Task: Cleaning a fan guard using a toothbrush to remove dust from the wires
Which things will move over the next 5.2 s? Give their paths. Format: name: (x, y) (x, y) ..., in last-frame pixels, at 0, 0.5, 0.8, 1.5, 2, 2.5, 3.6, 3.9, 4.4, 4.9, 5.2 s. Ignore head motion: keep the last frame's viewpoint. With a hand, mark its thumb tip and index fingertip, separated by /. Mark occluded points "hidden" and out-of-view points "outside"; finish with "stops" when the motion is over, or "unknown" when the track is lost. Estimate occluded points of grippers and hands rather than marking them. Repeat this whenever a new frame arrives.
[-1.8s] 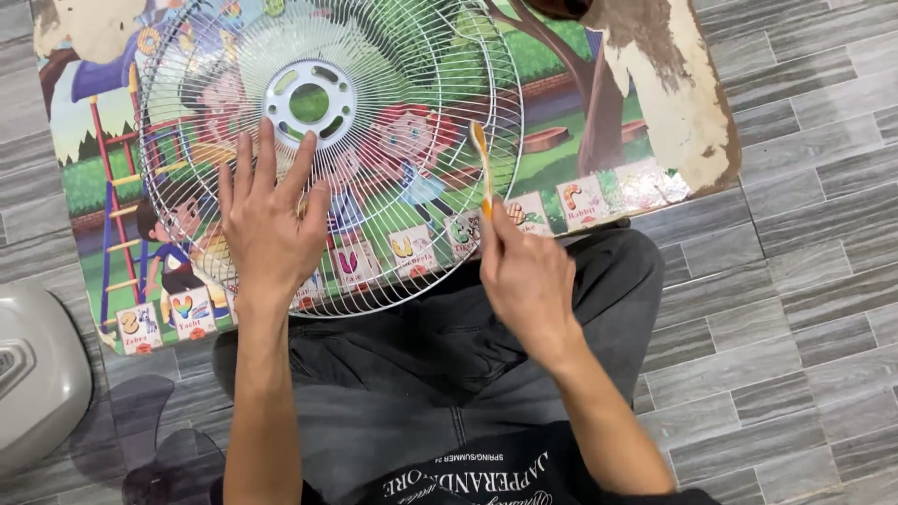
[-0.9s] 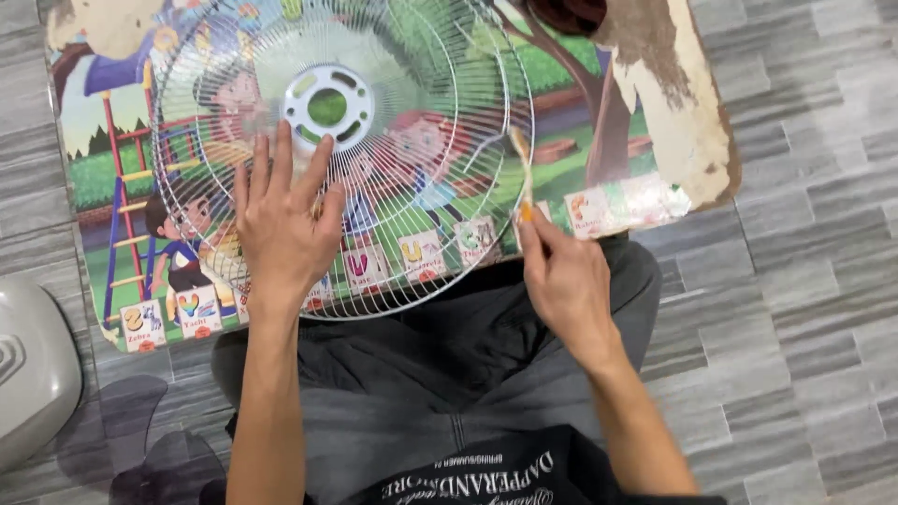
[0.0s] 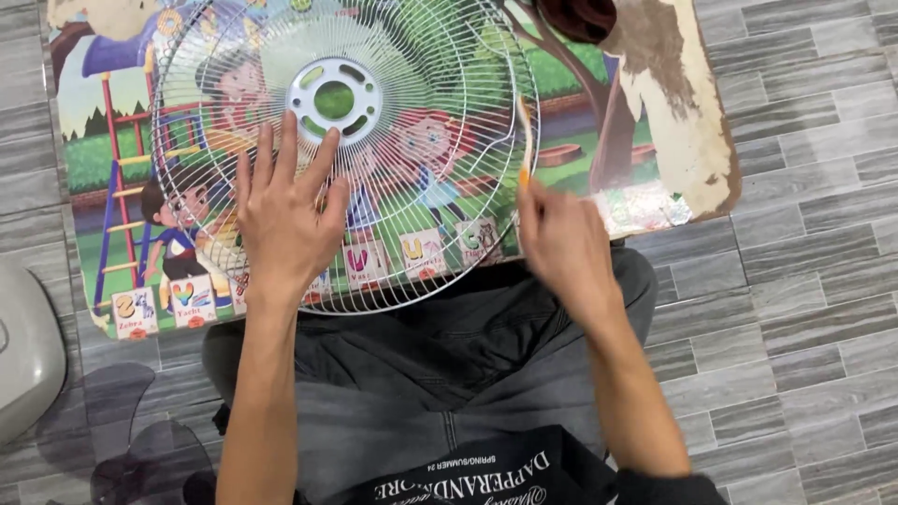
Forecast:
white wire fan guard: (335, 102) (336, 104) (335, 104) (335, 106) (335, 106) (335, 109) (345, 133) (345, 153) (346, 171) stops
orange and white toothbrush: (526, 160) (519, 166) (515, 139) (514, 142) (513, 126) (507, 114) (527, 176) (531, 196) (542, 187) (538, 209) (534, 241)
left hand: (343, 181)/(338, 135) (345, 182)/(339, 138) (343, 182)/(340, 138) (343, 185)/(340, 140) (341, 183)/(338, 140) (341, 188)/(338, 144) (348, 215)/(343, 169) (351, 233)/(345, 185) (352, 248)/(346, 203) stops
right hand: (517, 194)/(521, 223) (519, 212)/(522, 174) (518, 195)/(526, 132) (515, 200)/(527, 134) (504, 181)/(523, 125) (498, 162)/(516, 118) (524, 217)/(527, 185) (534, 235)/(537, 200) (546, 220)/(546, 191) (539, 248)/(543, 206) (535, 275)/(543, 233)

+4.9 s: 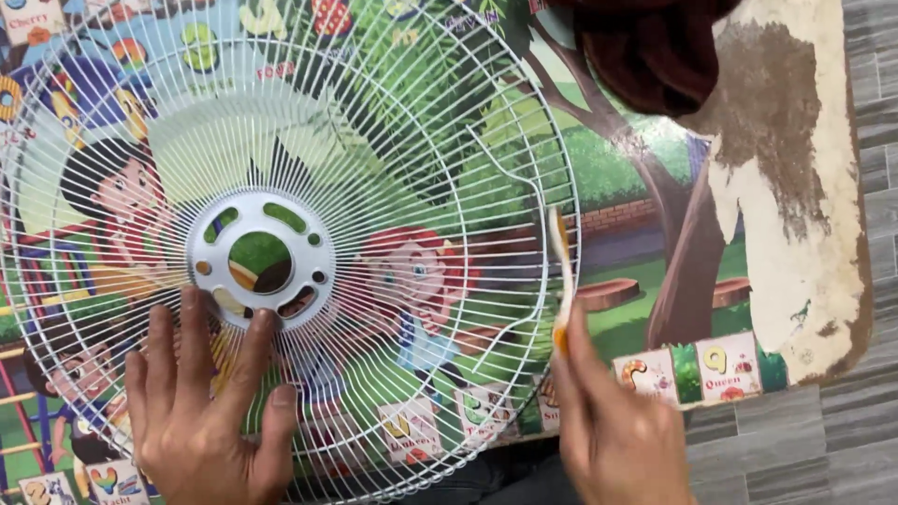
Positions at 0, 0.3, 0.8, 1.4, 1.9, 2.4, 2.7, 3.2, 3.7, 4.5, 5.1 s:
white wire fan guard: (262, 261) (256, 257) (259, 259) (268, 253) (275, 245) (275, 246) (275, 243) (277, 241) (279, 240) (256, 246) (239, 247)
orange and white toothbrush: (565, 306) (555, 352) (568, 378) (560, 279) (566, 243) (547, 204) (629, 247) (617, 226) (584, 200) (561, 221) (506, 388)
left hand: (287, 385)/(267, 321) (280, 387)/(263, 317) (281, 387)/(267, 322) (286, 384)/(274, 314) (297, 373)/(280, 303) (294, 373)/(278, 305) (291, 370)/(278, 300) (292, 370)/(277, 300) (293, 366)/(281, 297) (275, 368)/(261, 300) (267, 361)/(253, 292)
right hand: (562, 370)/(574, 306) (553, 404)/(570, 349) (568, 445)/(575, 387) (568, 334)/(580, 263) (603, 302)/(589, 223) (574, 263)/(566, 181) (654, 314)/(641, 256) (639, 284)/(610, 234) (603, 259)/(590, 214) (582, 278)/(579, 218) (506, 440)/(507, 388)

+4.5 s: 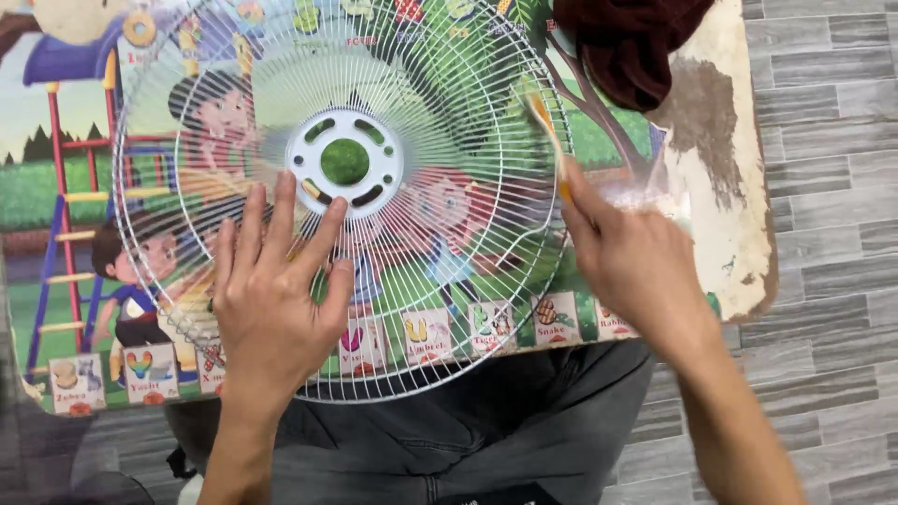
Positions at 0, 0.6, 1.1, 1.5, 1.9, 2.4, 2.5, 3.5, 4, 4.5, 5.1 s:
white wire fan guard: (345, 163) (338, 158) (337, 159) (336, 155) (334, 154) (328, 149) (329, 147) (310, 168) (317, 173) (322, 168) (323, 162)
orange and white toothbrush: (561, 168) (514, 301) (509, 320) (541, 300) (519, 314) (514, 316) (517, 318) (562, 306) (552, 315) (523, 326) (524, 302)
left hand: (342, 263)/(342, 206) (338, 256)/(337, 198) (337, 255)/(337, 198) (335, 253)/(334, 197) (331, 256)/(332, 196) (327, 254)/(328, 192) (329, 250)/(326, 187) (387, 373)/(463, 321) (326, 401)/(390, 386) (398, 247)/(374, 185) (423, 247)/(415, 188)
right hand: (576, 206)/(573, 170) (512, 347)/(516, 299) (521, 365)/(522, 322) (539, 338)/(548, 295) (520, 352)/(525, 312) (508, 365)/(517, 321) (512, 369)/(520, 322) (556, 354)/(558, 309) (549, 365)/(553, 319) (517, 369)/(528, 323) (529, 346)/(531, 300)

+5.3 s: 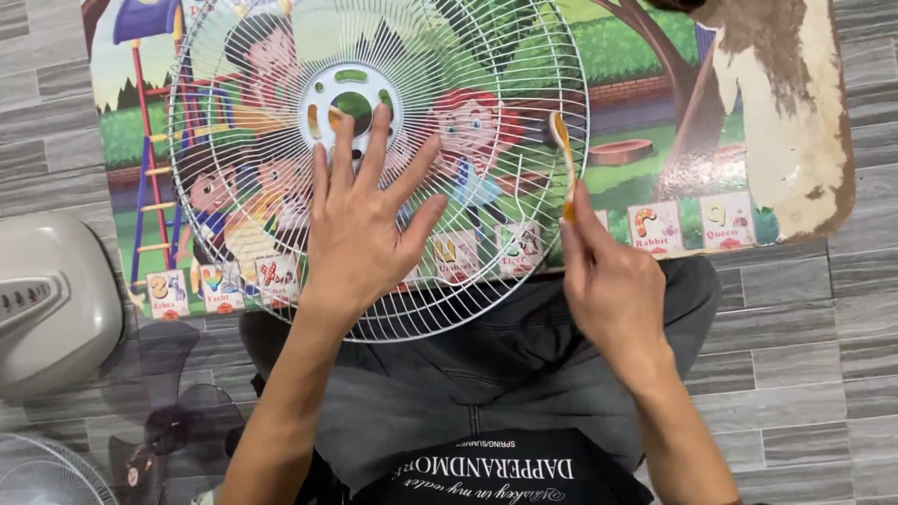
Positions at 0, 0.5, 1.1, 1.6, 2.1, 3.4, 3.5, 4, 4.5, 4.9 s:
white wire fan guard: (352, 115) (346, 115) (346, 117) (347, 116) (343, 117) (338, 121) (336, 120) (362, 112) (357, 82) (351, 96)
orange and white toothbrush: (571, 189) (559, 238) (556, 240) (550, 248) (556, 221) (562, 94) (551, 138) (575, 257) (571, 255) (558, 228)
left hand: (444, 197)/(438, 141) (441, 199)/(435, 144) (441, 199)/(433, 144) (441, 198)/(438, 141) (441, 199)/(437, 138) (439, 204)/(429, 149) (436, 202)/(429, 147) (537, 285)/(516, 147) (425, 306)/(479, 183) (468, 338)/(428, 197)
right hand: (570, 233)/(579, 189) (558, 286)/(564, 242) (552, 289)/(559, 247) (553, 294)/(557, 248) (570, 263)/(568, 217) (572, 137)/(574, 89) (563, 185)/(555, 137) (588, 306)/(587, 250) (580, 301)/(574, 254) (555, 271)/(558, 231)

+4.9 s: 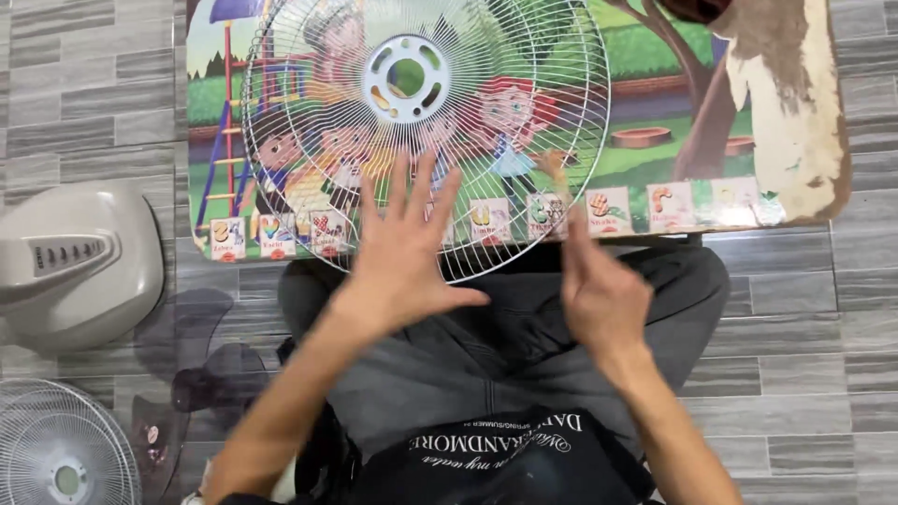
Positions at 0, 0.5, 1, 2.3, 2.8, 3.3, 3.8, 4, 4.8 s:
white wire fan guard: (407, 79) (402, 80) (402, 77) (387, 96) (388, 79) (386, 91) (386, 86) (384, 84) (376, 89)
orange and white toothbrush: (568, 208) (523, 256) (509, 271) (544, 220) (512, 268) (540, 257) (541, 260) (556, 236) (534, 240)
left hand: (482, 305)/(460, 167) (429, 265)/(461, 175) (403, 261)/(447, 181) (339, 267)/(396, 214) (331, 243)/(379, 193) (329, 249)/(379, 200) (330, 245)/(377, 198) (331, 249)/(379, 195) (488, 268)/(456, 174)
right hand: (564, 248)/(568, 209) (537, 280)/(528, 257) (516, 289)/(512, 266) (555, 234)/(576, 266) (523, 293)/(523, 293) (540, 286)/(538, 280) (541, 290)/(535, 285) (556, 263)/(560, 254) (539, 275)/(551, 280)

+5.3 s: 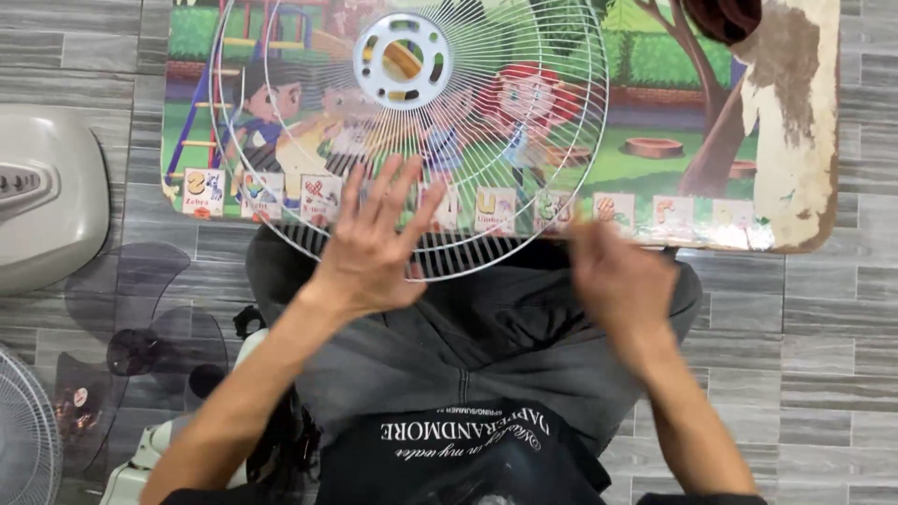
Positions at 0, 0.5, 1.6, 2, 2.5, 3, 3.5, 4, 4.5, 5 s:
white wire fan guard: (403, 62) (407, 57) (402, 55) (401, 54) (401, 56) (376, 79) (368, 79) (361, 82) (363, 89) (357, 90)
orange and white toothbrush: (572, 226) (517, 236) (505, 276) (529, 258) (553, 238) (599, 192) (500, 259) (542, 210) (535, 230) (527, 72)
left hand: (406, 258)/(449, 178) (373, 251)/(422, 182) (374, 247)/(417, 177) (370, 243)/(416, 175) (375, 246)/(416, 178) (340, 264)/(375, 202) (466, 301)/(447, 188) (416, 265)/(451, 193) stops
right hand: (584, 228)/(594, 250) (525, 251)/(534, 268) (502, 290)/(509, 316) (528, 279)/(532, 285) (547, 264)/(550, 274) (599, 228)/(613, 236) (509, 286)/(521, 295) (548, 235)/(571, 249) (542, 262)/(565, 276) (533, 100)/(550, 122)

